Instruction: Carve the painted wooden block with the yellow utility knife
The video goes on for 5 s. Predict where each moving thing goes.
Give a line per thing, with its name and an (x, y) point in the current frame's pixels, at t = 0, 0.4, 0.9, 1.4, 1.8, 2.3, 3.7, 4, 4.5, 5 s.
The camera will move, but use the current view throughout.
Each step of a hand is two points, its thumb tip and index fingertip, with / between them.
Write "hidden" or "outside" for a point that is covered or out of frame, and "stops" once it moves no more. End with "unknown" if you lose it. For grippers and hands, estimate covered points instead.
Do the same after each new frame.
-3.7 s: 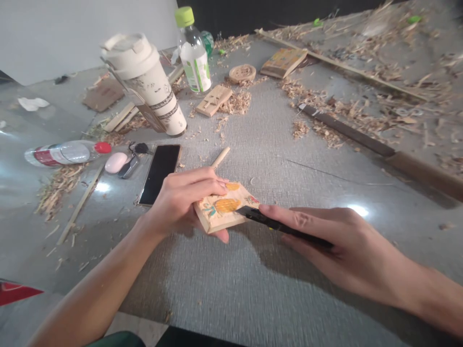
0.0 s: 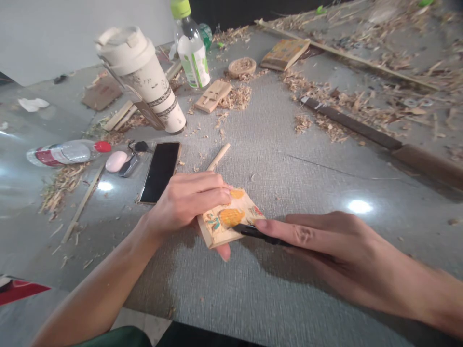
painted wooden block: (229, 216) (228, 216) (228, 217) (233, 230) (232, 228) (233, 229) (230, 230) (231, 224) stops
yellow and black utility knife: hidden (281, 243) (289, 226) (280, 242) (279, 241) (280, 240) (284, 251) (291, 228) (282, 238) (279, 238)
left hand: (245, 252)/(228, 210) (244, 256)/(228, 210) (243, 260)/(232, 210) (232, 290)/(235, 219) (227, 291)/(237, 218) (226, 289)/(236, 218) (232, 292)/(235, 221) (229, 254)/(237, 215) (211, 278)/(234, 211) (208, 282)/(234, 209)

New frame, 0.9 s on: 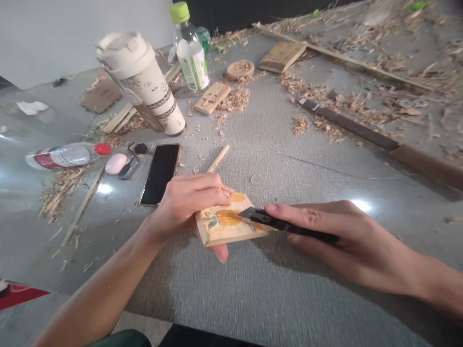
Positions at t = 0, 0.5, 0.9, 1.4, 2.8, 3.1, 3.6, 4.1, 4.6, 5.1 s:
painted wooden block: (229, 218) (234, 231) (234, 229) (234, 230) (231, 231) (232, 225) (233, 223) stops
yellow and black utility knife: (289, 227) (281, 243) (280, 241) (281, 241) (285, 251) (291, 229) (282, 239) (280, 238) (279, 235) (280, 233)
left hand: (244, 260)/(232, 211) (234, 290)/(236, 220) (230, 292)/(238, 219) (228, 290)/(237, 219) (234, 292)/(236, 222) (231, 255)/(237, 216) (214, 278)/(235, 212) (210, 283)/(235, 210) (210, 275)/(234, 210) (215, 270)/(237, 210)
right hand: (294, 238)/(263, 206) (300, 243)/(260, 225) (298, 244)/(260, 227) (298, 242)/(262, 227) (289, 268)/(252, 229) (291, 244)/(260, 207) (290, 244)/(257, 217) (292, 243)/(254, 221) (292, 238)/(255, 220) (292, 237)/(255, 218)

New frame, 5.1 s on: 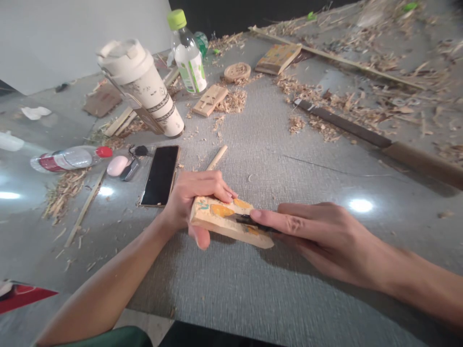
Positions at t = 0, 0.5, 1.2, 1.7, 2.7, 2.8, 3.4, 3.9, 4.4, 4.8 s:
painted wooden block: (228, 218) (228, 218) (228, 221) (233, 214) (235, 182) (236, 183) (222, 188) (226, 191) stops
yellow and black utility knife: (275, 229) (276, 230) (283, 240) (298, 186) (339, 164) (321, 184) (310, 207) (309, 205) (309, 206) (311, 200)
left hand: (211, 263)/(234, 208) (214, 261)/(233, 208) (225, 272)/(236, 214) (229, 258)/(243, 201) (256, 202)/(255, 177) (255, 203)/(247, 177) (252, 204)/(249, 187) (255, 205)/(255, 184) (251, 213)/(248, 192) (252, 212)/(247, 187)
right hand: (287, 233)/(250, 215) (289, 232)/(249, 216) (284, 258)/(248, 220) (295, 204)/(277, 161) (335, 172)/(326, 191) (322, 190)/(309, 198) (299, 220)/(325, 223) (300, 216)/(323, 222) (294, 215)/(321, 221) (296, 211)/(320, 210)

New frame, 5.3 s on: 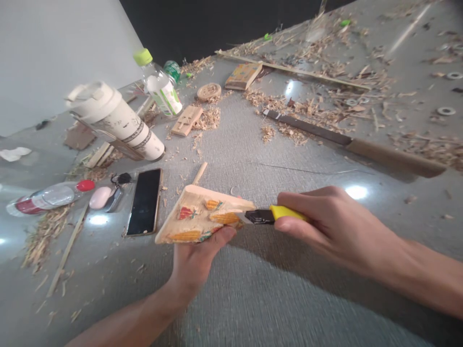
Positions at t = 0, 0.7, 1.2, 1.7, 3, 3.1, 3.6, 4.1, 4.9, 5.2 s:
yellow and black utility knife: (285, 215) (285, 215) (285, 208) (283, 216) (286, 213) (288, 210) (285, 218) (286, 217) (286, 214) (282, 203)
left hand: (229, 226)/(230, 214) (232, 226)/(232, 210) (236, 221)/(230, 197) (234, 223)/(230, 206) (230, 227)/(229, 210) (230, 226)/(229, 210) (233, 226)/(232, 203) (233, 229)/(233, 212) (236, 234)/(234, 213) (237, 227)/(230, 202)
right hand: (270, 221)/(304, 229) (271, 223)/(301, 227) (272, 220)/(300, 219) (270, 223)/(301, 230) (273, 225)/(302, 224) (275, 220)/(306, 227) (270, 225)/(304, 233) (274, 225)/(304, 233) (272, 226)/(301, 223) (269, 210)/(294, 209)

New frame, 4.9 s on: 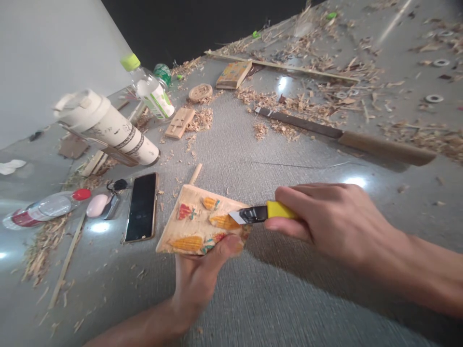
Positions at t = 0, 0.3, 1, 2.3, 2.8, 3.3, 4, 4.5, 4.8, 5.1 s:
painted wooden block: (202, 222) (206, 215) (204, 216) (204, 215) (207, 218) (204, 216) (208, 219) stops
yellow and black utility knife: (279, 211) (275, 201) (277, 209) (277, 210) (279, 212) (281, 206) (277, 215) (280, 208) (278, 213) (277, 213)
left hand: (232, 234)/(229, 214) (233, 228)/(224, 203) (230, 226)/(228, 209) (230, 225)/(228, 207) (236, 231)/(232, 210) (233, 226)/(229, 205) (235, 230)/(234, 214) (236, 224)/(234, 207) (236, 227)/(236, 214) (237, 227)/(238, 213)
right hand: (264, 224)/(295, 219) (261, 208)/(288, 205) (262, 220)/(294, 219) (263, 223)/(294, 222) (263, 224)/(294, 221) (265, 220)/(297, 220) (262, 224)/(292, 227) (264, 221)/(293, 216) (263, 228)/(292, 224) (264, 227)/(291, 224)

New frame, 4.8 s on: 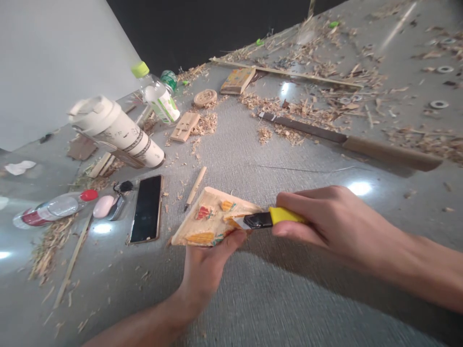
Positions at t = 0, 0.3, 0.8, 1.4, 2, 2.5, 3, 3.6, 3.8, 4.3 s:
painted wooden block: (214, 217) (215, 219) (216, 223) (217, 223) (219, 225) (214, 226) (217, 226) (219, 231) (222, 225) (216, 219)
yellow and black utility knife: (283, 216) (282, 217) (284, 215) (283, 221) (285, 221) (285, 229) (283, 224) (282, 224) (281, 217) (284, 216)
left hand: (241, 229)/(241, 217) (241, 230)/(243, 216) (248, 237)/(243, 212) (242, 234)/(241, 215) (253, 240)/(253, 222) (242, 239)/(238, 222) (245, 237)/(244, 222) (250, 243)/(249, 226) (254, 242)/(252, 222) (244, 234)/(240, 214)
right hand: (269, 231)/(297, 228) (270, 230)/(296, 228) (271, 224)/(296, 219) (271, 239)/(297, 232) (271, 237)/(300, 227) (272, 252)/(298, 238) (270, 241)/(296, 234) (271, 239)/(296, 231) (266, 232)/(292, 223) (269, 233)/(297, 223)

